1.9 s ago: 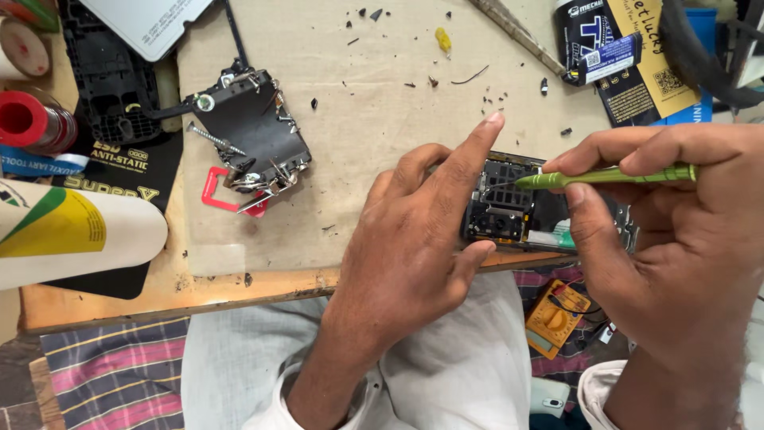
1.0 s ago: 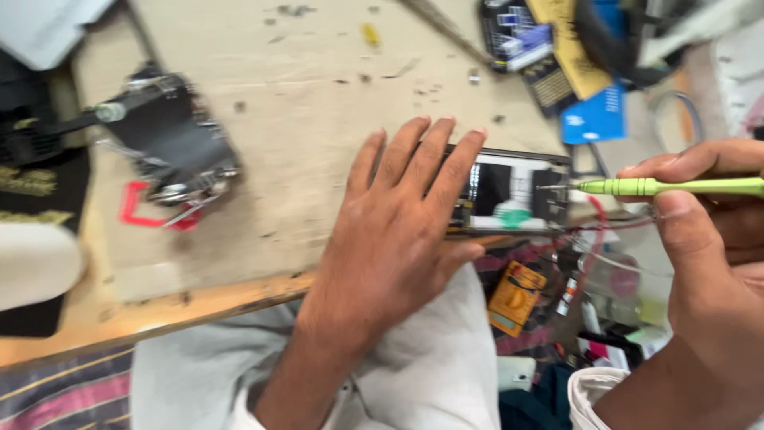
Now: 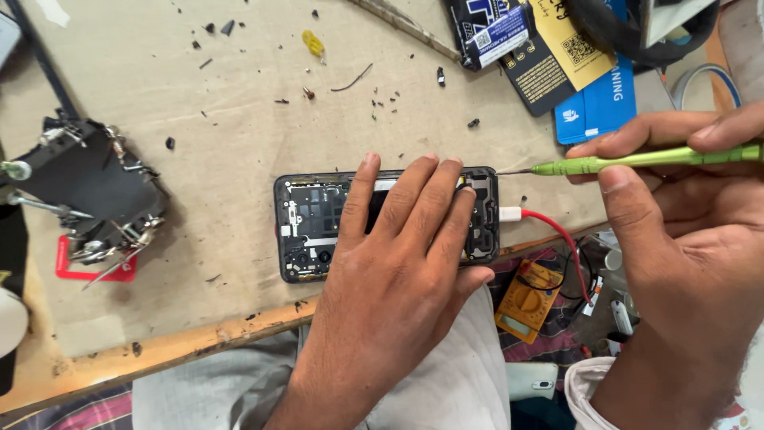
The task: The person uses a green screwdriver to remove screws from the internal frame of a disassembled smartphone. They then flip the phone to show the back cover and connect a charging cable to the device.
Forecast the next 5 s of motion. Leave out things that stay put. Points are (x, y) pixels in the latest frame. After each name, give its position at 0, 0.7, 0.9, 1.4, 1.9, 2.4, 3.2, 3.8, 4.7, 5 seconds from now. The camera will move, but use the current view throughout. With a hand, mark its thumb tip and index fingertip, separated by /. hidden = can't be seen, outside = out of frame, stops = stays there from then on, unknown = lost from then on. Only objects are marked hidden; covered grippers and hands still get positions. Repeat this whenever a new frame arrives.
green precision screwdriver: (639, 161) (631, 157) (633, 155) (633, 154) (600, 157) (582, 152) (586, 135) (599, 142) (592, 151) (593, 112)
opened black smartphone: (387, 223) (385, 220) (386, 218) (387, 216) (392, 215) (396, 211) (396, 209) (400, 209) (402, 203) (411, 201)
left hand: (489, 280)/(462, 193) (484, 275)/(462, 192) (485, 273)/(465, 189) (486, 271)/(465, 188) (503, 265)/(475, 165) (513, 260)/(482, 161) (510, 262)/(464, 164) (512, 262)/(465, 164) (507, 254)/(464, 158) (509, 259)/(468, 163)
right hand: (613, 164)/(626, 137) (620, 172)/(681, 148) (623, 172)/(683, 145) (624, 165)/(670, 148) (569, 166)/(637, 127) (539, 148)/(620, 109) (548, 145)/(616, 103) (561, 137)/(647, 91) (546, 160)/(630, 116) (555, 105)/(630, 46)

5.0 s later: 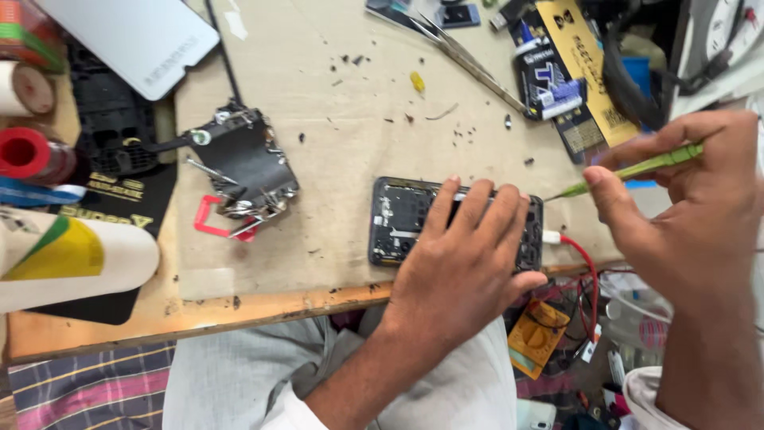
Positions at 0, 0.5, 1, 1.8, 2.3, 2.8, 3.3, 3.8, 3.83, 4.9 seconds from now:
green precision screwdriver: (627, 172) (527, 134) (494, 141) (473, 236) (454, 237) (517, 196) (527, 195) (515, 200) stops
opened black smartphone: (456, 227) (452, 227) (445, 227) (439, 227) (436, 225) (428, 228) (432, 227) (426, 226) stops
tiny screw: hidden hidden hidden (428, 229) (403, 229) hidden hidden hidden hidden hidden
left hand: (538, 287)/(512, 201) (473, 289)/(443, 243) (400, 281)/(378, 252) (381, 272)/(368, 191) (381, 271)/(367, 192) (366, 272)/(363, 196) (372, 275)/(380, 238) (359, 275)/(369, 249) (359, 274)/(369, 249) (379, 275)/(374, 241)
right hand: (594, 163)/(660, 128) (489, 144)/(487, 134) (461, 146)/(459, 141) (440, 230)/(435, 221) (419, 234)/(409, 224) (514, 181)/(506, 176) (518, 199)/(531, 172) (495, 202)/(567, 155) (494, 202)/(566, 154) (498, 211)/(566, 156)

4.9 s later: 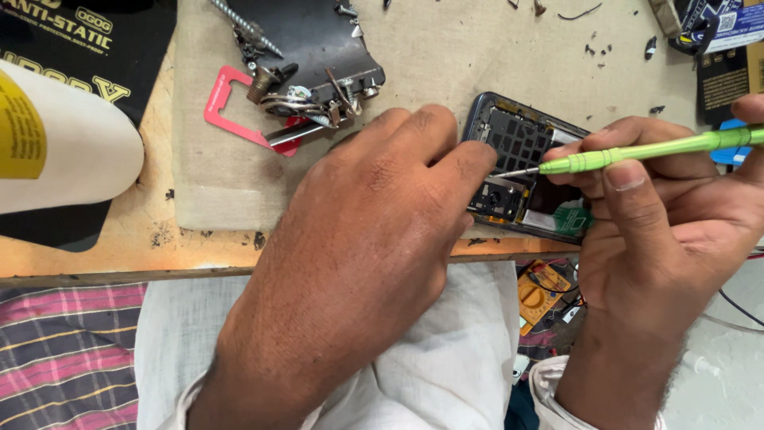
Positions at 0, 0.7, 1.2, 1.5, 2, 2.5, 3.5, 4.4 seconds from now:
green precision screwdriver: (639, 153) (722, 206) (721, 249) (733, 245) (745, 215) (655, 183) (619, 204) (614, 200)
opened black smartphone: (547, 171) (576, 171) (576, 171) (576, 171) (576, 171) (549, 172) (550, 176) (556, 171)
tiny screw: hidden hidden (588, 218) (593, 213) (598, 184) (491, 170) hidden hidden
left hand: (464, 225)/(472, 180) (574, 193)/(585, 156) (574, 226)/(594, 209) (579, 223)/(598, 206) (595, 214)/(602, 106) (477, 225)/(529, 22) (478, 222)/(519, 22) (473, 218)/(503, 44)
right hand: (613, 165)/(725, 108) (707, 246)/(740, 209) outside/(749, 257) outside/(751, 257) outside/(742, 213) (617, 174)/(636, 146) (561, 179)/(670, 164) (533, 194)/(682, 200)

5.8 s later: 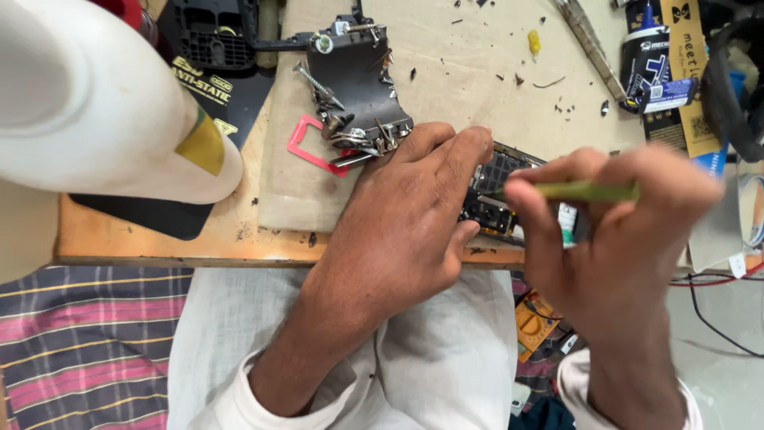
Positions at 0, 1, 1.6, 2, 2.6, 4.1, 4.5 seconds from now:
green precision screwdriver: (573, 191) (579, 192) (643, 179) (741, 135) (624, 121) (563, 230) (573, 243)
tiny screw: hidden hidden hidden hidden (568, 114) hidden (531, 198)
left hand: (470, 231)/(483, 141) (471, 236)/(473, 187) (470, 230)/(467, 189) (473, 240)/(482, 193) (478, 241)/(485, 165) (475, 235)/(490, 162) (480, 231)/(489, 159)
right hand: (519, 192)/(611, 169) (519, 185)/(614, 159) (615, 179)/(634, 174) (727, 131)/(737, 100) (575, 120)/(579, 114) (532, 202)/(543, 189) (541, 206)/(543, 190)

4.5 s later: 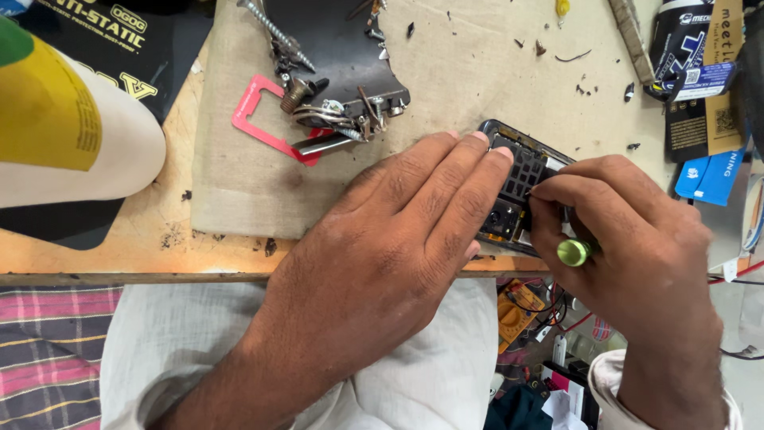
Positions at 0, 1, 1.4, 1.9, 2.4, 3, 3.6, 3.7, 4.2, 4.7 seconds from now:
green precision screwdriver: (574, 248) (580, 256) (578, 252) (600, 229) (587, 215) (705, 208) (637, 200) (635, 199) (635, 211) (619, 212)
left hand: (473, 235)/(491, 149) (464, 229)/(491, 148) (458, 226)/(487, 148) (452, 226)/(488, 151) (449, 231)/(487, 153) (439, 234)/(485, 179) (450, 237)/(472, 185) (449, 236)/(471, 185) (443, 239)/(471, 184) (473, 251)/(492, 186)
right hand: (540, 203)/(545, 186) (543, 197)/(554, 185) (537, 195)/(547, 183) (549, 197)/(552, 186) (539, 190)/(550, 183) (747, 213)/(694, 197) (689, 220)/(659, 218) (678, 224)/(657, 222) (667, 211)/(675, 219) (588, 180)/(648, 140)

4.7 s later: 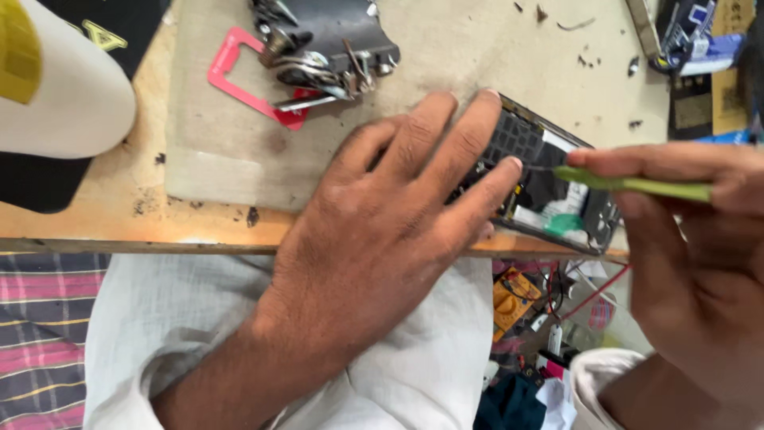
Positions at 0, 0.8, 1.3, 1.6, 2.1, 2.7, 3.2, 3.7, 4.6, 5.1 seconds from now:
green precision screwdriver: (633, 185) (688, 155) (675, 168) outside (645, 38) (644, 54) (583, 149) (522, 167) (534, 164) (612, 144)
left hand: (476, 231)/(497, 161) (478, 227)/(504, 159) (471, 231)/(502, 160) (474, 239)/(502, 164) (468, 223)/(460, 140) (460, 215)/(458, 142) (456, 217)/(456, 142) (447, 207)/(457, 137) (441, 208)/(443, 147) (432, 221)/(446, 147)
right hand: (600, 152)/(666, 106) (626, 137)/(751, 121) (642, 165)/(746, 167) (719, 83)/(719, 45) (604, 53)/(625, 50) (621, 56)/(627, 54) (549, 159)/(553, 149) (492, 185)/(490, 166) (492, 188)/(491, 171) (592, 172)/(574, 161)

